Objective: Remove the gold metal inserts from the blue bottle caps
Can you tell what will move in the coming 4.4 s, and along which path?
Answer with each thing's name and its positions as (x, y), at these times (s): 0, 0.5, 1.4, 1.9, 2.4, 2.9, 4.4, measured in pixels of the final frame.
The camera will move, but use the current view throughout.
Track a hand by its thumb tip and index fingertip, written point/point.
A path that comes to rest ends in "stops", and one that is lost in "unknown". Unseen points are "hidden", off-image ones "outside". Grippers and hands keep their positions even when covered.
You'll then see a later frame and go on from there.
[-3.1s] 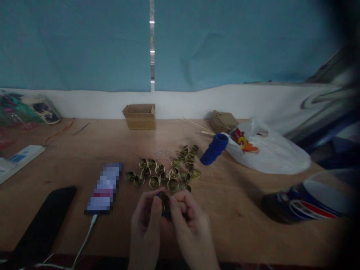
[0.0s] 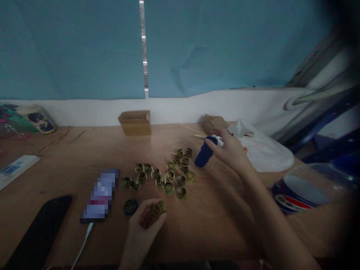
gold metal insert: (158, 209) (158, 207) (165, 209) (168, 208) (171, 210) (168, 211) (156, 210)
blue plastic ring cap: (211, 141) (198, 167) (165, 209) (168, 208) (171, 210) (168, 210) (156, 211)
left hand: (163, 213)/(160, 203) (165, 210)/(159, 197) (156, 208)/(160, 197) (161, 206)/(165, 195) (166, 213)/(169, 202) (165, 215)/(166, 204) (160, 216)/(153, 203)
right hand: (207, 139)/(210, 129) (196, 172)/(199, 155) (168, 220)/(170, 192) (177, 212)/(174, 203) (182, 208)/(180, 194) (177, 211)/(178, 197) (165, 155)/(165, 152)

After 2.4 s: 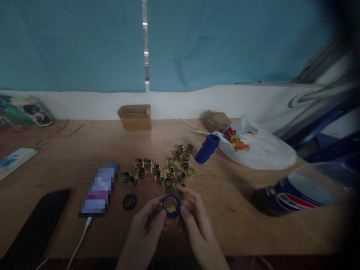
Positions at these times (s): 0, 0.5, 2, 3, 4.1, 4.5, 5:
gold metal insert: (171, 206) (168, 207) (155, 205) (156, 205) (156, 206) (157, 215) (160, 219)
blue plastic ring cap: (171, 206) (168, 206) (155, 206) (156, 206) (156, 207) (157, 217) (162, 221)
thin metal pin: hidden hidden hidden hidden hidden (166, 179) (177, 202)
left hand: (166, 209)/(169, 198) (164, 211)/(166, 199) (160, 211)/(153, 198) (159, 214)/(154, 200) (160, 213)/(155, 201) (154, 199)/(162, 207) (173, 205)/(172, 222)
right hand: (182, 204)/(180, 190) (177, 207)/(178, 193) (166, 151)/(166, 148) unknown

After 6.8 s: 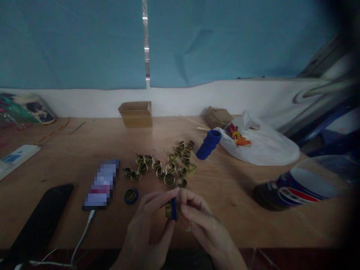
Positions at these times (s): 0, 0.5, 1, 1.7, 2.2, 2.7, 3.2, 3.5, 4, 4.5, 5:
gold metal insert: (169, 210) (169, 207) (168, 208) (171, 219) (173, 216) (174, 220) (175, 218) (169, 217) hidden hidden hidden
blue plastic ring cap: (174, 208) (168, 207) (167, 208) (175, 218) (178, 215) (180, 219) (180, 218) (174, 217) (171, 218) (166, 198) (168, 198)
left hand: (165, 216)/(172, 193) (167, 217)/(166, 195) (174, 220)/(166, 203) (176, 224)/(172, 204) (183, 226)/(175, 195) (182, 225)/(180, 200) (176, 221)/(180, 200) (173, 223)/(174, 203) (175, 220)/(170, 206) (164, 222)/(156, 215) (165, 220)/(159, 216)
right hand: (182, 209)/(185, 213) (169, 220)/(179, 223) (172, 222)/(182, 223) (189, 228)/(190, 215) (192, 225)/(191, 214) (189, 229)/(190, 222) (190, 227)/(192, 221) (177, 224)/(188, 221) (174, 221)/(187, 218) (166, 219)/(171, 225) (171, 214)/(169, 224)

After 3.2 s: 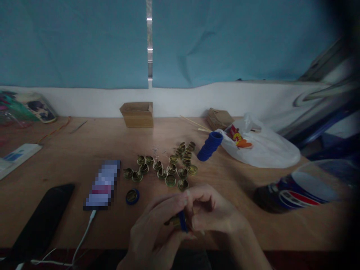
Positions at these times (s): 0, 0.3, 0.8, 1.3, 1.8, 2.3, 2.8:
gold metal insert: (178, 221) (172, 219) hidden hidden hidden hidden (165, 210)
blue plastic ring cap: (183, 221) (177, 219) (175, 220) (169, 200) (171, 200) (173, 200) (170, 198)
left hand: (179, 223)/(184, 202) (176, 225)/(178, 206) (178, 222)/(175, 208) (167, 224)/(161, 217) (168, 222)/(163, 218) (167, 224)/(169, 222) (169, 223)/(155, 202)
right hand: (194, 229)/(195, 224) (180, 226)/(191, 223) (177, 223)/(191, 220) (170, 221)/(174, 227) (175, 216)/(172, 226) (183, 214)/(183, 229) (168, 218)/(178, 221)

